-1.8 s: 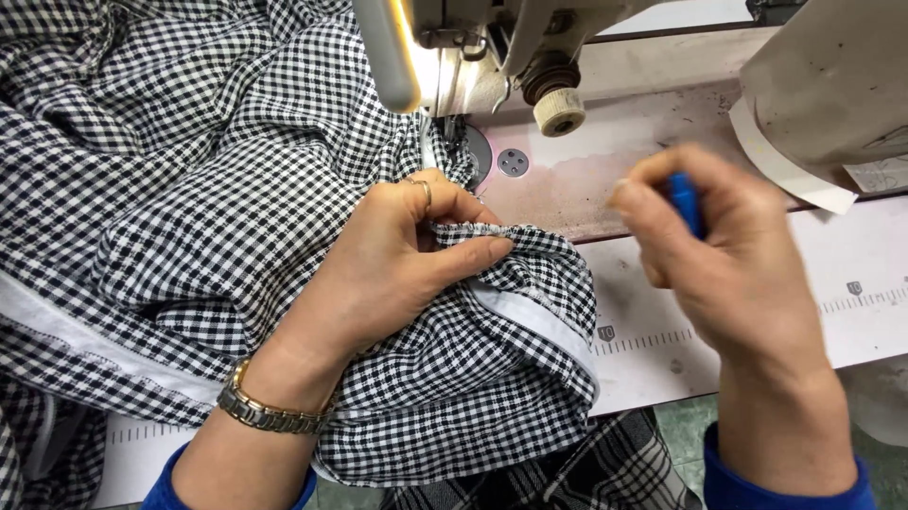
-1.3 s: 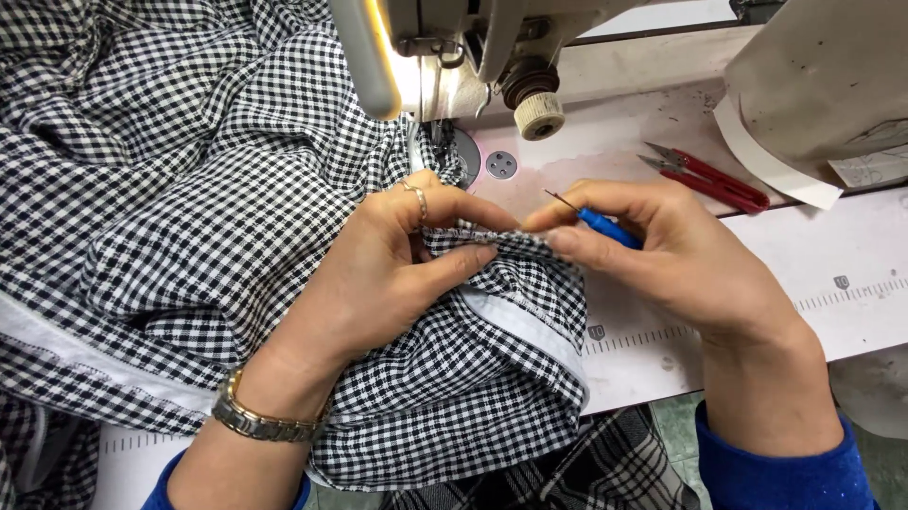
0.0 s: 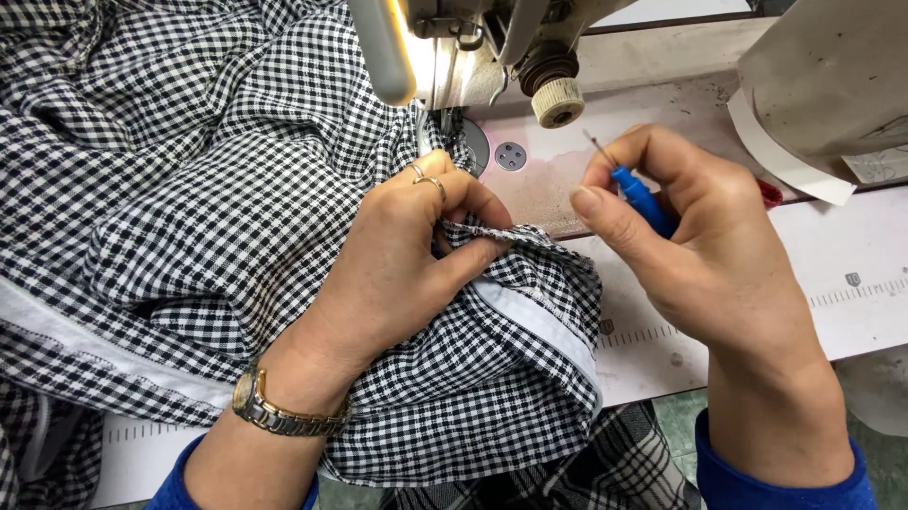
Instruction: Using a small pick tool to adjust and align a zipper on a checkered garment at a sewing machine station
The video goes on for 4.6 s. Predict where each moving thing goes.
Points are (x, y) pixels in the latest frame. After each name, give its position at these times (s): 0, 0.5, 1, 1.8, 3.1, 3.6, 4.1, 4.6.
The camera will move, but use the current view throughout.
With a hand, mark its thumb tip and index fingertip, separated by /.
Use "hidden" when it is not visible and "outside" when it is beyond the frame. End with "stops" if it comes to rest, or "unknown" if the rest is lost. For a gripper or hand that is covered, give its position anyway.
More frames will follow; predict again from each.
black-and-white checkered garment: (255, 224) (252, 223) (252, 222) (253, 223) (254, 226) (209, 198) stops
blue seam ripper: (638, 197) (624, 252) (606, 253) (620, 197) (871, 86) outside (870, 164) (768, 197)
wad of white thread: hidden hidden hidden hidden (744, 179) (820, 109) (680, 219) (587, 166)
left hand: (505, 241)/(501, 229) (488, 250)/(499, 244) (495, 245)/(500, 248) (520, 256)/(511, 241) (521, 265)/(516, 242) (550, 205)/(552, 189) (693, 255)/(655, 298) (573, 160)/(626, 154)
right hand: (578, 197)/(596, 201) (565, 272)/(574, 272) (552, 265)/(543, 231) (574, 198)/(584, 216) (807, 65)/(813, 102) (873, 83)/(863, 108) (750, 162)/(713, 203) (726, 202)/(622, 166)

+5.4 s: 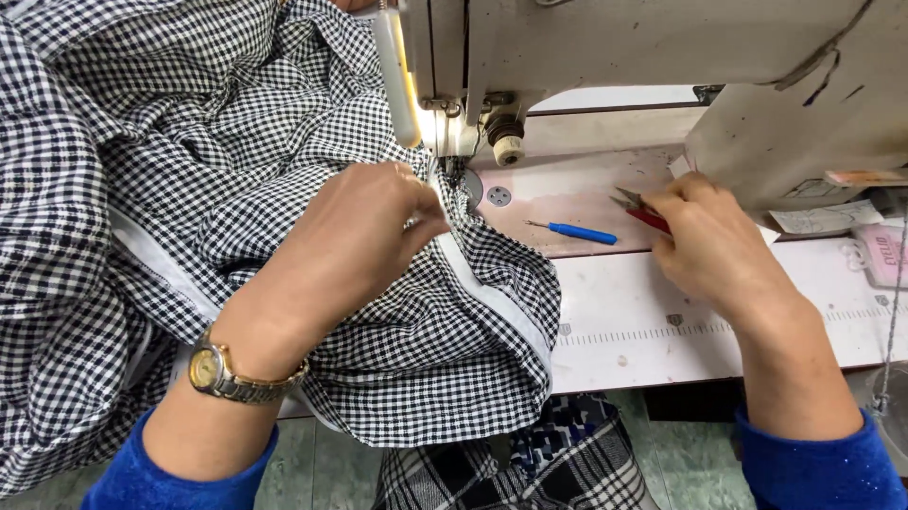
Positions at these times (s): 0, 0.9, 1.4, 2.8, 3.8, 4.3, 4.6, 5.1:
blue seam ripper: (576, 231) (576, 231) (576, 231) (576, 231) (576, 231) (576, 231) (570, 224) (580, 313)
red thread snips: (653, 215) (547, 224) (585, 216) (699, 254) stops
wad of white thread: hidden (451, 200) (459, 189) (655, 271) (645, 280) (583, 243) (585, 246) (569, 248)
left hand: (449, 235)/(446, 231) (462, 194)/(460, 199) (473, 184)/(472, 195) (655, 271)/(656, 266) (668, 284)/(673, 258) (590, 243)/(593, 237) (589, 256)/(591, 241) (574, 248)/(580, 236)
right hand: (680, 239)/(644, 201) (508, 232)/(508, 206) (539, 215)/(547, 207) (700, 272)/(685, 260) (656, 274)/(655, 291) (637, 235)/(624, 219) (583, 231)/(597, 227) (559, 315)/(589, 294)

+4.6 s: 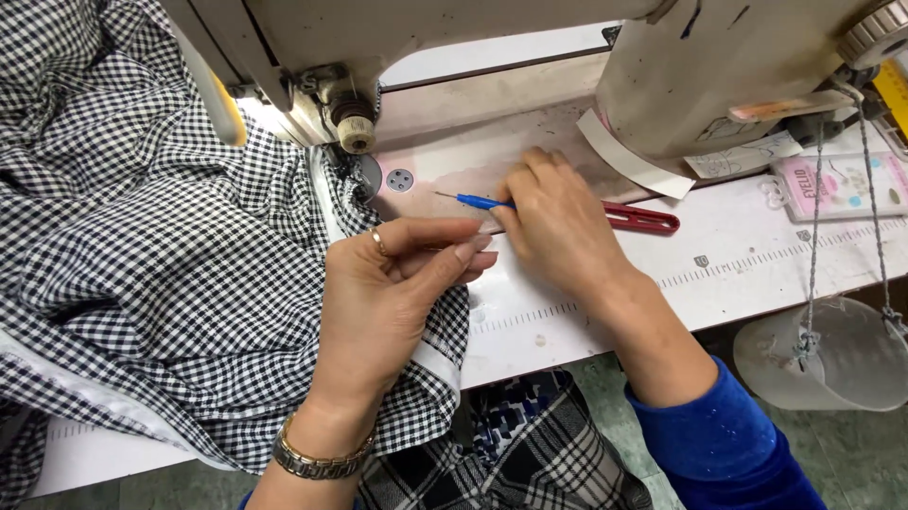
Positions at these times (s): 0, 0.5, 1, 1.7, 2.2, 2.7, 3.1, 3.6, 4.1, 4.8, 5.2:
blue seam ripper: (480, 203) (496, 302) (583, 264) (618, 281) (730, 320) (872, 394) outside outside outside (573, 233) (554, 234)
wad of white thread: (482, 231) (468, 235) (502, 248) (551, 265) (672, 305) (789, 371) outside (870, 333) (835, 335) hidden hidden
left hand: (472, 247)/(477, 228) (458, 239)/(467, 223) (493, 254)/(496, 239) (556, 266)/(564, 246) (688, 320)/(694, 273) (736, 324)/(746, 339) (656, 298)/(657, 288) (645, 298)/(646, 300) (651, 303)/(652, 302) (587, 506)/(585, 504) (281, 417)/(312, 341)
right hand: (496, 208)/(510, 202) (475, 306)/(504, 279) (590, 273)/(574, 258) (627, 290)/(605, 271) (739, 331)/(722, 311) (895, 400)/(841, 383) outside outside outside (562, 236)/(589, 237) (453, 311)/(450, 261)

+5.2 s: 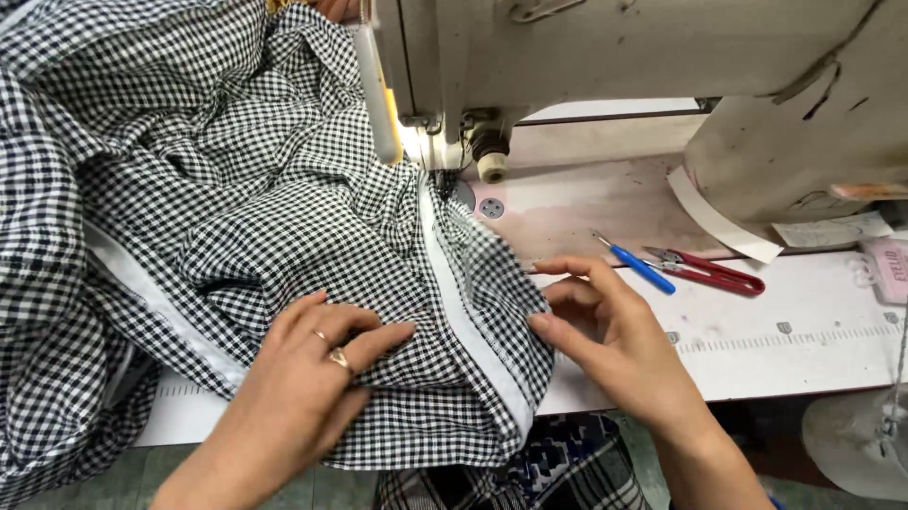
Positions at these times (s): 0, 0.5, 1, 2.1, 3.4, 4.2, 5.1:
black-and-white checkered garment: (263, 241) (273, 242) (261, 233) (269, 244) (269, 238) (286, 240) (287, 220)
blue seam ripper: (638, 266) (638, 266) (638, 266) (638, 266) (638, 266) (640, 252) (537, 312)
left hand: (363, 391)/(406, 325) (175, 290)/(244, 274) (378, 297)/(385, 216) (377, 326)/(399, 311) (392, 291)/(396, 328) (418, 318)/(451, 293) (468, 260)/(472, 249)
right hand: (534, 319)/(535, 274) (477, 368)/(480, 318) (490, 359)/(495, 307) (465, 370)/(467, 301) (468, 270)/(448, 253) (618, 250)/(634, 231) (482, 339)/(503, 322)

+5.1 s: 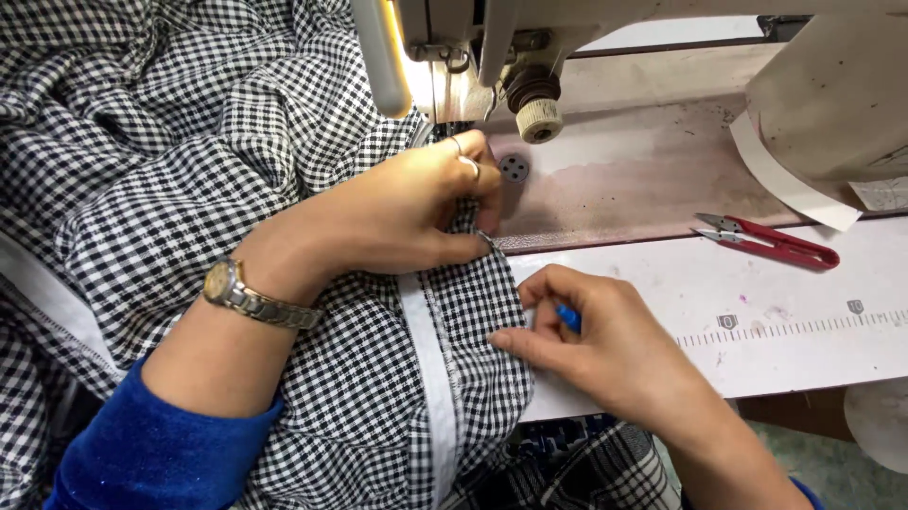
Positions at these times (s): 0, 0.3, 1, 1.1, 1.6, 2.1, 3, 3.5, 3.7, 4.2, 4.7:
black-and-white checkered garment: (234, 213) (213, 206) (208, 200) (210, 202) (212, 202) (216, 200) (218, 202) (222, 202) (222, 204) (221, 201) (237, 205)
blue seam ripper: (567, 316) (571, 244) (549, 204) (509, 202) (510, 264) (502, 263) (506, 259) (502, 248) (502, 240) (502, 218) (613, 207)
left hand: (477, 248)/(482, 234) (465, 227)/(443, 211) (453, 214)/(436, 226) (453, 216)/(436, 225) (437, 207)/(443, 226) (434, 202)/(437, 219) (444, 196)/(441, 216) (450, 222)/(453, 222) (456, 219)/(450, 222) (465, 223)/(455, 226) (464, 236)/(453, 233)
right hand: (495, 341)/(519, 318) (522, 255)/(542, 261) (516, 199)/(509, 182) (520, 216)/(482, 192) (474, 234)/(462, 224) (467, 232)/(458, 219) (472, 229)/(463, 218) (472, 220)/(470, 220) (466, 201)/(471, 223) (473, 209)/(479, 186) (565, 189)/(572, 194)

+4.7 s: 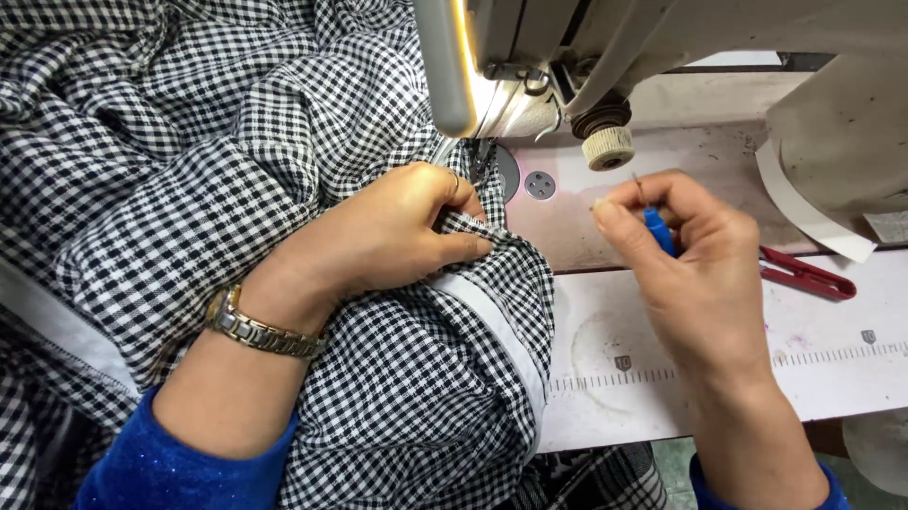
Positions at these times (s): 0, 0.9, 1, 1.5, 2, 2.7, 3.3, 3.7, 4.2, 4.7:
black-and-white checkered garment: (255, 213) (250, 217) (248, 216) (257, 212) (250, 211) (256, 210) (323, 232) stops
blue seam ripper: (660, 231) (557, 228) (524, 246) (744, 215) (564, 223) (662, 180) (848, 278) (903, 338) (720, 276) (738, 291)
red thread snips: (797, 272) (797, 272) (797, 272) (797, 272) (797, 272) (797, 272) (797, 272) (797, 272) (797, 272) (817, 268)
wad of white thread: hidden hidden hidden hidden hidden (594, 182) (754, 264) (859, 324) (735, 326) (654, 327)
left hand: (491, 251)/(479, 246) (488, 250)/(476, 232) (493, 242)/(458, 239) (492, 248)/(484, 221) (493, 245)/(484, 225) (499, 249)/(487, 223) (497, 277)/(495, 205) (846, 334)/(899, 318) (673, 321)/(670, 315) (650, 343)/(657, 317)
right hand: (600, 208)/(607, 213) (515, 231)/(524, 234) (498, 239)/(491, 227) (693, 217)/(707, 214) (504, 236)/(513, 214) (621, 171)/(620, 187) (777, 261)/(767, 274) (846, 325)/(854, 358) (747, 300)/(720, 261) (803, 283)/(817, 243)

